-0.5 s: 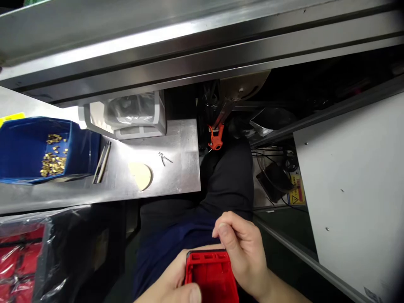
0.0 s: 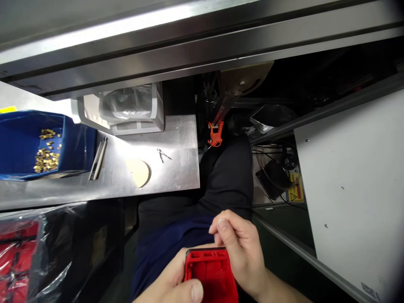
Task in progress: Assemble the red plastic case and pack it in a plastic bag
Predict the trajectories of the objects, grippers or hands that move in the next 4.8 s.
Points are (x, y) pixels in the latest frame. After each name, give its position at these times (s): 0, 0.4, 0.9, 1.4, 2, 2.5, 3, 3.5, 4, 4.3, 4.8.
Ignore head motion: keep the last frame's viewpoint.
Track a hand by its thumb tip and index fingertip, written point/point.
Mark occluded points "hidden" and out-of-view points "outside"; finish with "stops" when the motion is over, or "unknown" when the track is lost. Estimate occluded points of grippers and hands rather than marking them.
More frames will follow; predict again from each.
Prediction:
red plastic case with black trim: (211, 276) (210, 273) (209, 270) (208, 273) (216, 287) (211, 283) (197, 291) (176, 290) (180, 283) (184, 285) (190, 287)
metal nail clipper: (162, 155) (162, 155) (162, 155) (162, 155) (162, 155) (162, 155) (162, 155) (183, 162) (192, 251) (192, 253) (197, 257)
left hand: (205, 289)/(223, 264) (206, 285)/(226, 257) (204, 281)/(227, 252) (201, 283)/(228, 258) (220, 299)/(234, 268) (217, 297)/(230, 290) outside/(221, 259) outside/(194, 240) outside/(199, 240) outside/(201, 259) outside/(207, 267)
right hand: (218, 224)/(211, 239) (220, 223)/(213, 236) (225, 218)/(215, 230) (229, 234)/(216, 234) (194, 252)/(193, 255) (194, 243)/(207, 251) (171, 176)/(174, 174) (181, 167)/(183, 164) (200, 262)/(193, 257) (199, 261)/(193, 257) (206, 265)/(201, 262)

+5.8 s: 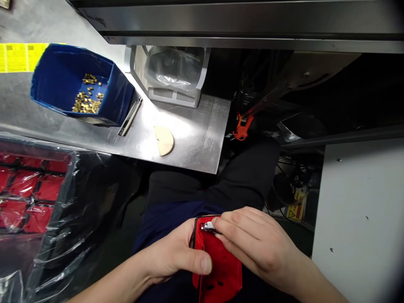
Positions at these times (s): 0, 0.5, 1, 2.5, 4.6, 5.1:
red plastic case with black trim: (218, 259) (217, 261) (205, 248) (209, 226) (205, 197) (203, 193)
metal nail clipper: (210, 227) (223, 189) (207, 140) (213, 147) (198, 141) (198, 141)
left hand: (217, 271)/(236, 239) (203, 279)/(235, 235) (188, 266)/(209, 200) (205, 238)/(204, 189) unknown
right hand: (225, 240)/(213, 230) (235, 195)/(227, 188) (206, 143)/(207, 141) (213, 151)/(214, 145) (210, 210)/(207, 209) (208, 208)/(205, 207)

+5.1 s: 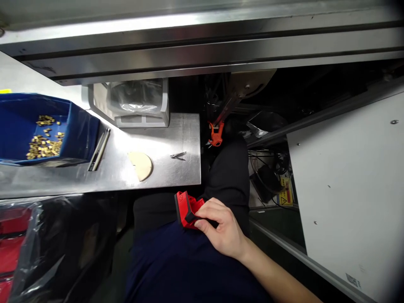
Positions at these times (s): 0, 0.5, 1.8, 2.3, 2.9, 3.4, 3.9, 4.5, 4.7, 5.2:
red plastic case with black trim: (189, 210) (186, 214) (159, 225) (162, 218) (165, 220) (164, 230) (173, 231) (185, 222) (190, 222) (187, 224)
right hand: (196, 223)/(193, 222) (196, 215)/(194, 225) (165, 234)/(161, 243) (176, 243)/(177, 250) (182, 238)/(182, 246) (182, 245)/(176, 251) (197, 241)/(185, 254) (192, 223)/(190, 230) (193, 218)/(189, 224) (191, 225)/(190, 229)

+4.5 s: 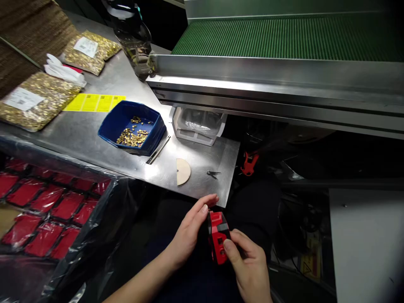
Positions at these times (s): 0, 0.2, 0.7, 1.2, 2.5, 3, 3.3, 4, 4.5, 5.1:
red plastic case with black trim: (219, 237) (223, 238) (220, 239) (213, 226) (215, 229) (219, 224) (218, 226) (171, 250) (175, 266) (188, 273)
beige half-round sponge: (183, 172) (183, 172) (183, 172) (183, 172) (183, 172) (183, 172) (183, 172) (180, 167) (203, 260) (187, 290)
left hand: (207, 205)/(218, 197) (219, 215)/(231, 213) (211, 207)/(229, 216) (204, 199)/(219, 198) (212, 202)/(220, 206) (227, 251)/(216, 200) (199, 205)/(206, 191) (161, 219)/(181, 217) (174, 224)/(192, 229) (190, 227)/(203, 240)
right hand: (225, 241)/(219, 247) (226, 237)/(219, 241) (223, 242)/(219, 245) (216, 245)/(212, 249) (219, 233)/(211, 235) (231, 221)/(224, 235) (231, 223)/(217, 226) (176, 172)/(185, 162) (205, 274)/(204, 268) (200, 298)/(205, 296)

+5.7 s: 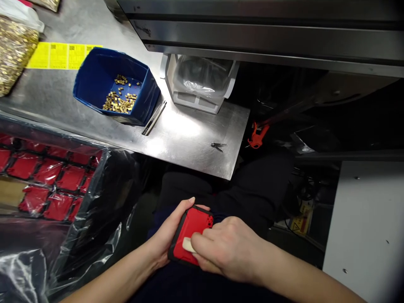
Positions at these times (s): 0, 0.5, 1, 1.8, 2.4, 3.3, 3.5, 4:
red plastic case with black trim: (191, 237) (190, 238) (189, 235) (182, 233) (181, 233) (182, 231) (183, 235) (155, 212)
beige half-round sponge: (189, 245) (190, 240) (194, 229) (190, 236) (191, 223) (188, 226) (192, 241) (185, 145)
left hand: (192, 199)/(205, 210) (189, 200)/(202, 209) (189, 201)/(202, 210) (184, 201)/(197, 206) (184, 200)/(195, 208) (185, 198)/(196, 208) (185, 197)/(196, 208) (147, 185)/(169, 186)
right hand: (201, 255)/(207, 254) (199, 249)/(206, 251) (202, 239)/(210, 244) (197, 245)/(206, 244) (196, 235)/(205, 235) (193, 238)/(203, 237) (193, 242)/(201, 241) (223, 134)/(222, 132)

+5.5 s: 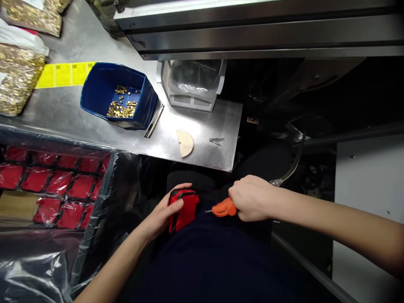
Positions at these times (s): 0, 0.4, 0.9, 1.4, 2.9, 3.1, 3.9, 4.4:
red plastic case with black trim: (183, 210) (209, 234) (191, 200) (214, 174) (218, 158) stops
orange air blow gun: (225, 208) (247, 181) (256, 203) (249, 129) (250, 123) stops
clear plastic bag: hidden hidden hidden hidden hidden hidden (245, 143) (230, 140)
left hand: (186, 199)/(190, 185) (197, 257)/(241, 234) (192, 186)/(201, 188) (216, 161)/(214, 160) unknown
right hand: (241, 209)/(244, 209) (261, 194)/(277, 184) (262, 195)/(259, 193) (252, 123)/(246, 122) (284, 145)/(278, 143) (286, 143)/(280, 142) (242, 135)/(240, 152) (244, 151)/(242, 161)

